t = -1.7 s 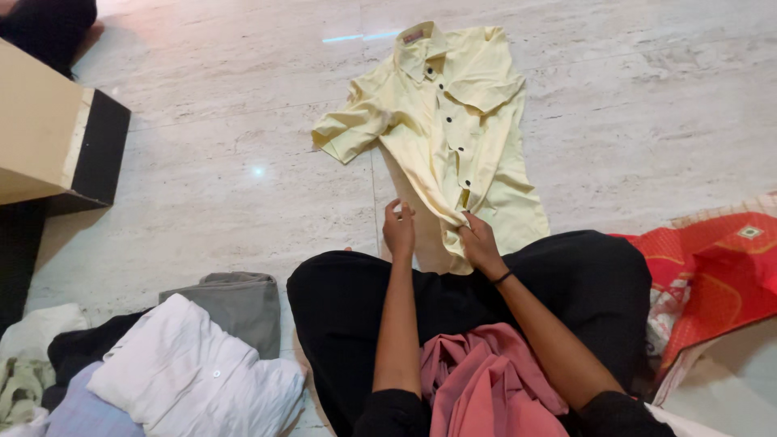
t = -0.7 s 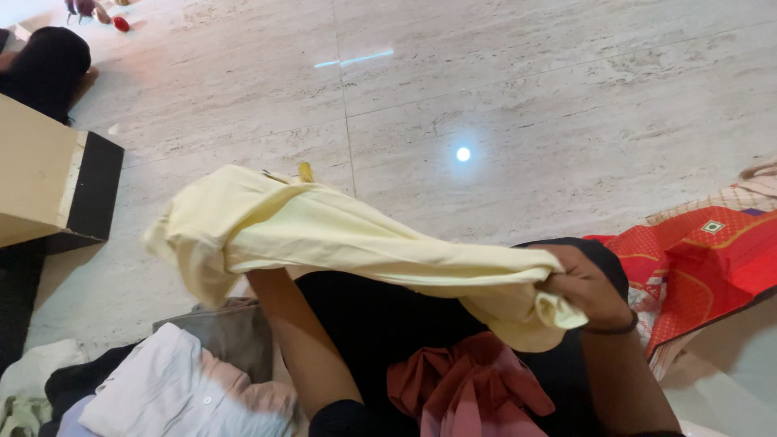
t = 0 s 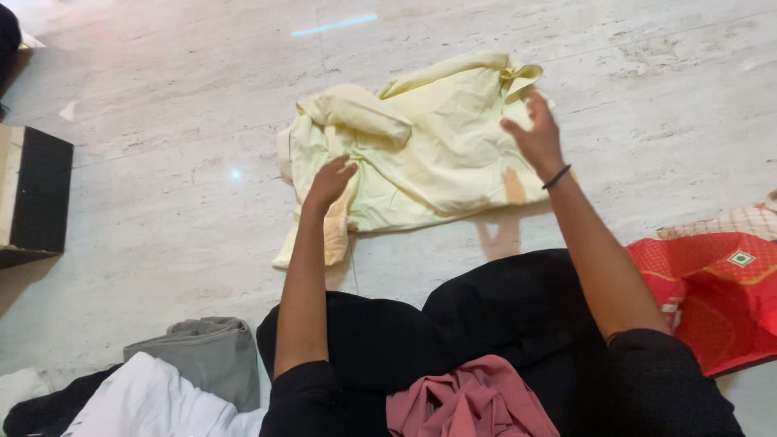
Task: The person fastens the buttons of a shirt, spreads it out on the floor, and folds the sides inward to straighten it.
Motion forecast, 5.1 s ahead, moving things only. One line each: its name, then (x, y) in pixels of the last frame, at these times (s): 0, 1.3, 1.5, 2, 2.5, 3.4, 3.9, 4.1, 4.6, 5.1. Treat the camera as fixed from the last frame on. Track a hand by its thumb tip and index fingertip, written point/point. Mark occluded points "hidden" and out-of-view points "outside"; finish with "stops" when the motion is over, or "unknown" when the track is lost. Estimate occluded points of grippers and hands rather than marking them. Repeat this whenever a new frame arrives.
pale yellow button-up shirt: (419, 152) (440, 168) (440, 167) (435, 172) (439, 182) (441, 173) (443, 169) (444, 173) (444, 177) (440, 169)
left hand: (352, 163)/(344, 151) (326, 249)/(313, 239) (337, 254)/(320, 237) (382, 212)/(370, 194) (390, 154)/(384, 148) (337, 232)/(312, 216) (358, 251)/(346, 247) (386, 248)/(376, 251) (430, 262)/(437, 245) (369, 242)/(370, 241)
right hand: (507, 120)/(534, 89) (525, 231)/(526, 221) (538, 241)/(538, 233) (500, 227)/(503, 219) (495, 217)/(499, 215) (507, 220)/(515, 218) (520, 237)/(533, 228) (512, 238)/(522, 231) (464, 264)/(463, 250) (492, 230)/(489, 226)

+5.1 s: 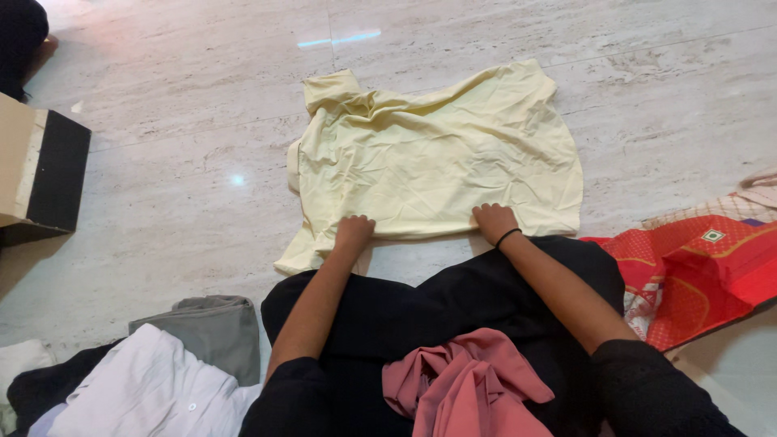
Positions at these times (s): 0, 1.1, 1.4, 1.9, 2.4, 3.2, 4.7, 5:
pale yellow button-up shirt: (435, 161) (430, 156) (427, 156) (425, 174) (403, 40) (417, 139) (416, 156) (422, 165)
left hand: (367, 230)/(369, 229) (307, 230)/(305, 223) (242, 209)/(245, 199) (156, 119)/(160, 117) unknown
right hand: (482, 219)/(480, 216) (568, 184)/(565, 182) (652, 169)/(637, 155) (652, 84)/(654, 74) (648, 48)/(634, 40) (537, 192)/(532, 188) (578, 194)/(571, 199) (564, 191)/(560, 196)

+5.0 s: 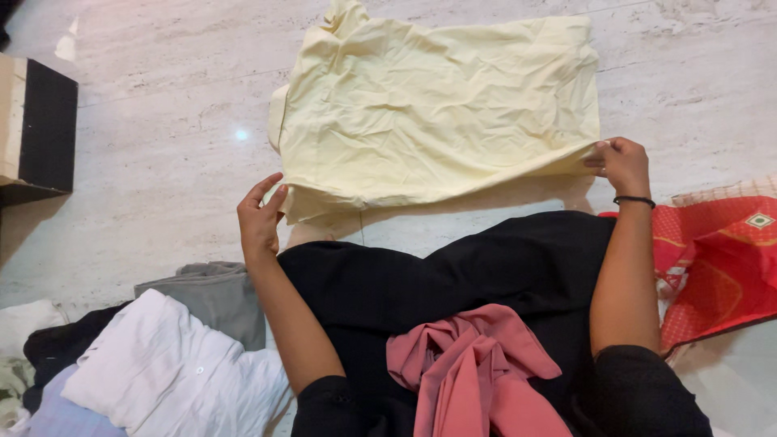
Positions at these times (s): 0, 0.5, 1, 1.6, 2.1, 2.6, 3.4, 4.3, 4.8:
pale yellow button-up shirt: (439, 112) (436, 104) (441, 109) (439, 98) (424, 113) (428, 122) stops
left hand: (284, 187)/(279, 177) (268, 194)/(264, 184) (280, 125)/(241, 101) (310, 171)/(291, 162) (289, 194)/(271, 184) (287, 185)/(277, 187) (301, 197)/(289, 195) (295, 201)/(280, 193) (318, 161)/(300, 145)
right hand: (600, 143)/(594, 148) (577, 184)/(579, 187) (606, 139)/(614, 135) (569, 162)/(594, 144) (591, 164)/(611, 151) (629, 152)/(626, 150) (596, 158)/(610, 157) (583, 181)/(600, 183) (544, 149)/(554, 135)

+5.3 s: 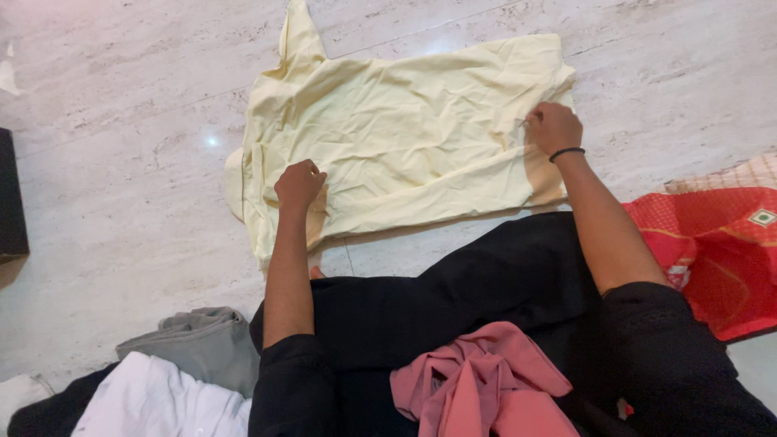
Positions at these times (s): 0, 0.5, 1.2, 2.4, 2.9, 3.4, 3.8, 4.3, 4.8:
pale yellow button-up shirt: (407, 143) (406, 148) (398, 156) (403, 169) (396, 162) (407, 163) (410, 164) (404, 157) (402, 157)
left hand: (326, 181)/(317, 178) (323, 79)/(330, 58) (264, 83)/(264, 79) (268, 154)/(245, 152) (237, 146)/(227, 142) (242, 147)/(228, 139) (247, 164)/(219, 169) (259, 198)/(242, 196) (314, 203)/(286, 173)
right hand: (528, 118)/(533, 120) (526, 67)/(517, 36) (523, 72)/(522, 68) (523, 113)/(523, 109) (526, 104)/(519, 92) (517, 122)/(516, 120) (548, 113)/(546, 112) (555, 121)/(551, 120) (549, 132)/(544, 128)

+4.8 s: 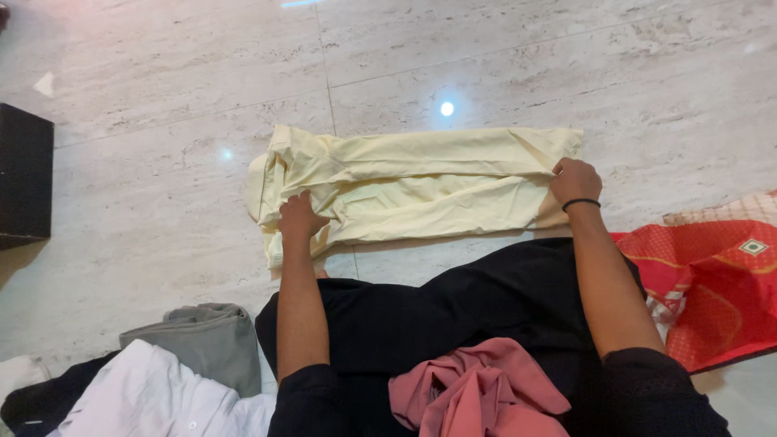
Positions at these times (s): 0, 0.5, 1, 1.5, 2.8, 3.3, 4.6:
left hand: (330, 221)/(308, 190) (326, 230)/(310, 204) (328, 228)/(324, 219) (359, 237)/(341, 218) (324, 212)/(288, 192) (332, 224)/(295, 204) (349, 216)/(314, 191)
right hand: (561, 177)/(556, 173) (559, 179)/(555, 175) (575, 174)/(573, 169) (570, 169)/(568, 163) (569, 162)/(570, 157) (566, 159)/(569, 156) (579, 166)/(574, 160)

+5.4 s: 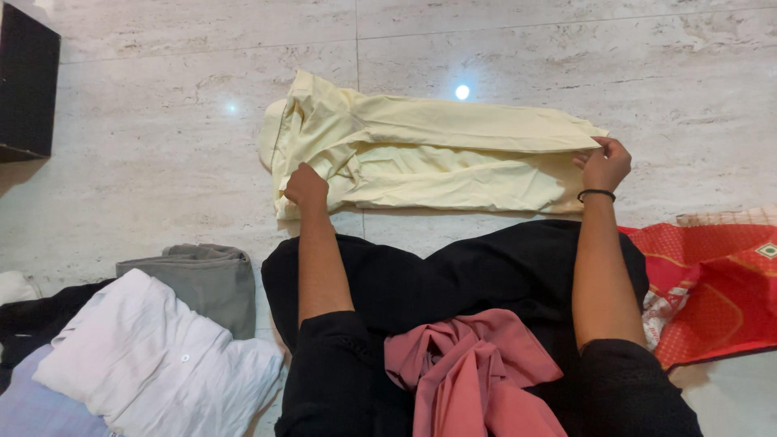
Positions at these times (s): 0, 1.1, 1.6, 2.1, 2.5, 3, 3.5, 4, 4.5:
pale yellow button-up shirt: (431, 154) (441, 157) (436, 155) (435, 155) (439, 156) (443, 151) (448, 159) (444, 159) (452, 159)
left hand: (316, 183)/(304, 171) (346, 141)/(308, 118) (338, 145)/(302, 127) (357, 165)/(334, 143) (362, 191)/(347, 168) (355, 198)/(340, 173) (324, 186)/(309, 163) (315, 193)/(291, 148) (308, 174)/(308, 156)
right hand: (598, 149)/(590, 140) (581, 167)/(614, 164) (569, 165)/(593, 170) (566, 162)/(577, 161) (573, 158)/(578, 163) (581, 155)/(585, 160) (588, 159)/(596, 165) (599, 151)/(606, 159) (615, 149)/(624, 158)

